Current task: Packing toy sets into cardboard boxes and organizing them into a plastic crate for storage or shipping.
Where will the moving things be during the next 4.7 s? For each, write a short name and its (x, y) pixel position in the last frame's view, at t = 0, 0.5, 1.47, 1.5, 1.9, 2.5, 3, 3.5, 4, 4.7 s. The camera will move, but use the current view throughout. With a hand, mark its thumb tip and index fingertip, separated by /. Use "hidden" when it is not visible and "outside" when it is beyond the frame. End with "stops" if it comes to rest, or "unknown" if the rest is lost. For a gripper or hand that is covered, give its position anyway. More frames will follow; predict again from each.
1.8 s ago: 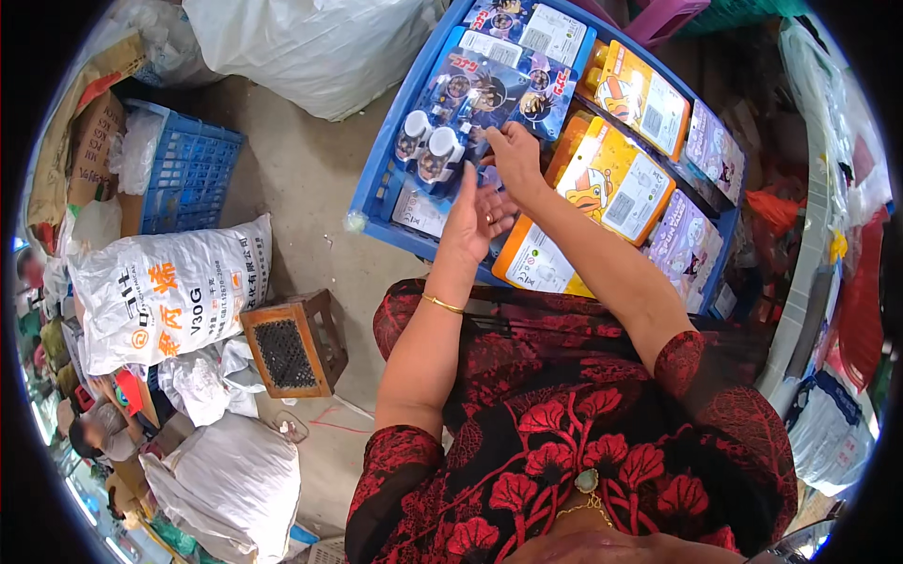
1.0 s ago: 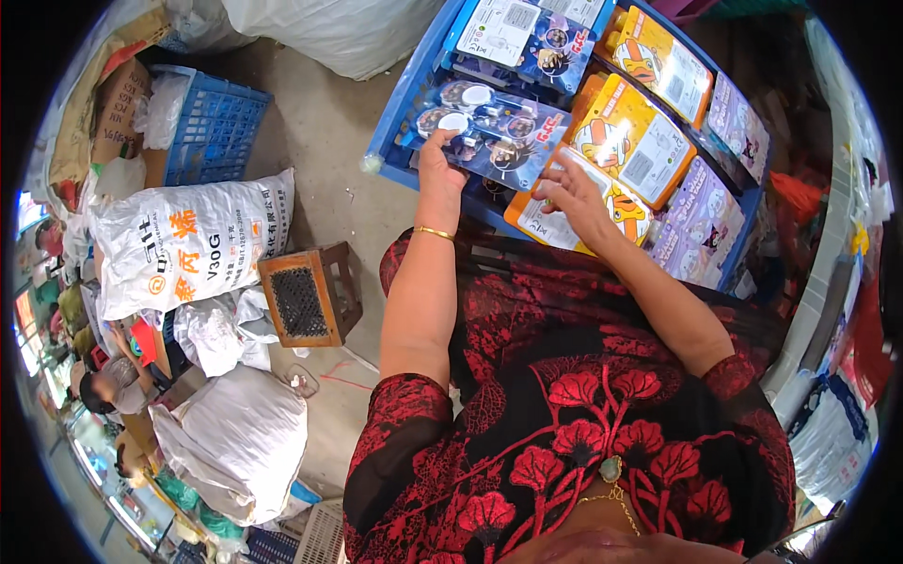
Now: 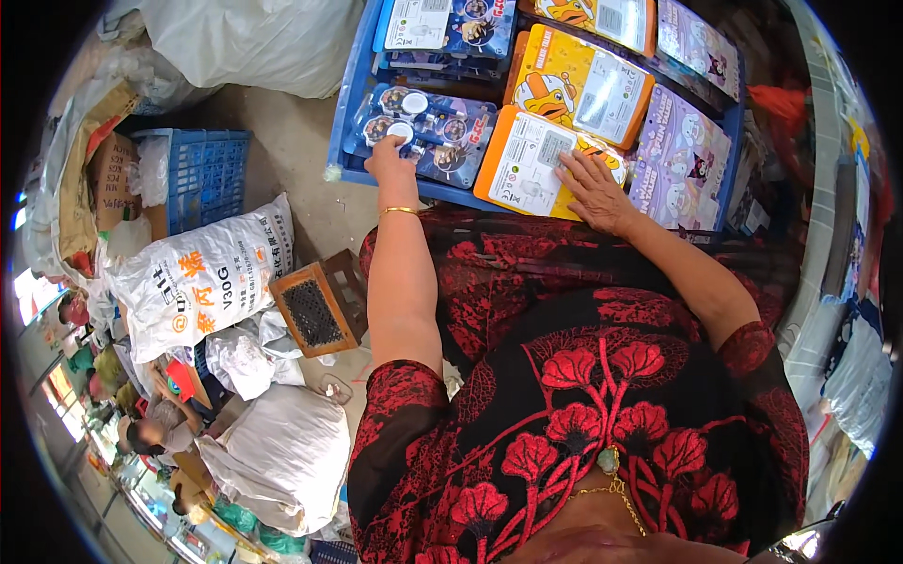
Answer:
left hand: (397, 132)/(380, 142) (445, 110)/(427, 84) (522, 164)/(500, 137) (524, 167)/(501, 137) (524, 183)/(493, 152) (521, 127)/(478, 110) (535, 76)/(508, 81) (512, 156)/(476, 111) (534, 221)/(517, 173) (524, 217)/(505, 172)
right hand: (571, 205)/(557, 170) (536, 144)/(534, 115) (547, 137)/(538, 121) (546, 136)/(536, 120) (561, 106)/(569, 77) (573, 88)/(583, 58) (576, 93)/(590, 62) (674, 156)/(695, 139) (662, 127)/(691, 119) (633, 124)/(655, 100)

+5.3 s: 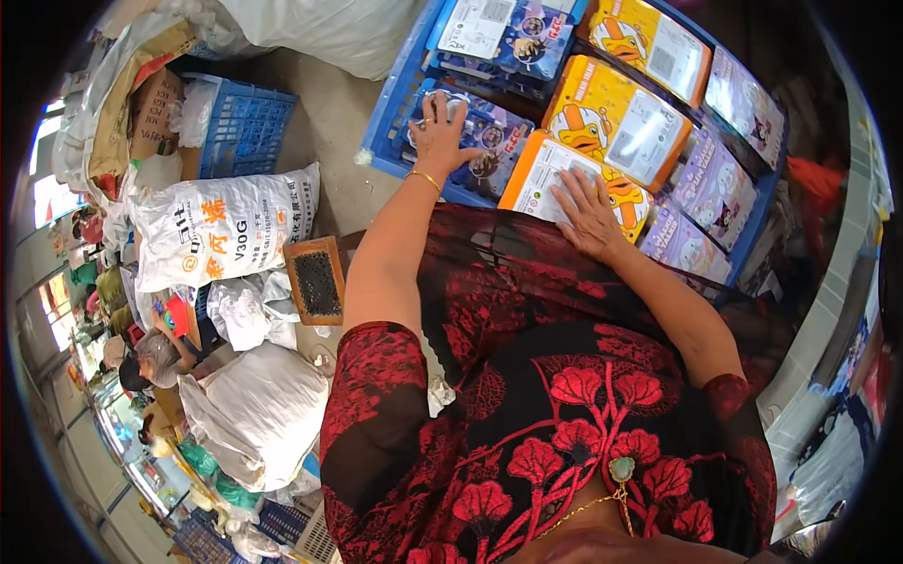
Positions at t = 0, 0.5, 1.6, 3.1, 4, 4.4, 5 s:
left hand: (479, 152)/(464, 101) (471, 161)/(451, 109) (419, 178)/(403, 177) (788, 361)/(807, 310) (784, 298)/(789, 271) (807, 327)/(814, 311) (744, 446)/(761, 452)
right hand: (563, 225)/(555, 188) (562, 230)/(556, 191) (739, 414)/(760, 395) (718, 401)/(722, 388) (698, 451)/(735, 446) (702, 450)/(740, 443) (693, 446)/(736, 443)

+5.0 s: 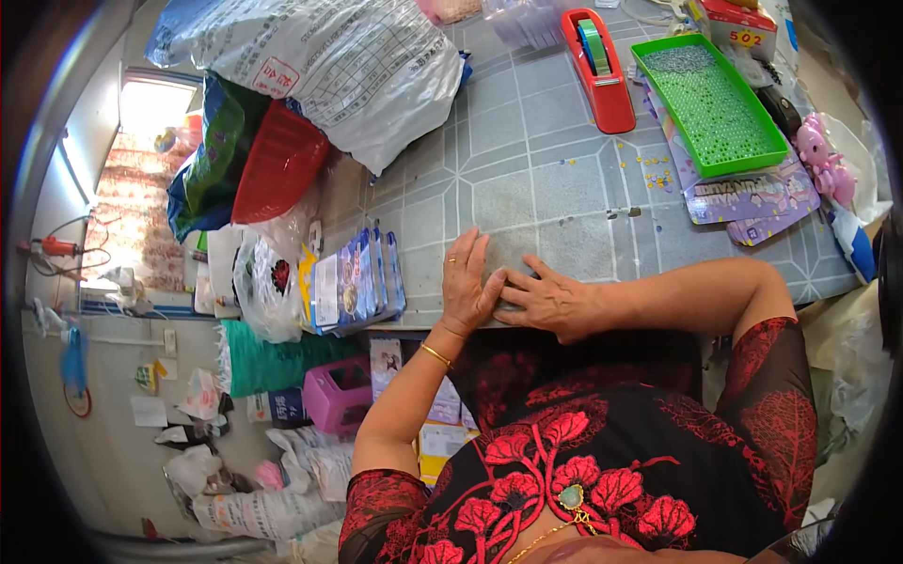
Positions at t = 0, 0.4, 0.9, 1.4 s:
left hand: (504, 272)/(487, 235) (493, 268)/(475, 235) (499, 268)/(479, 237) (508, 254)/(488, 228)

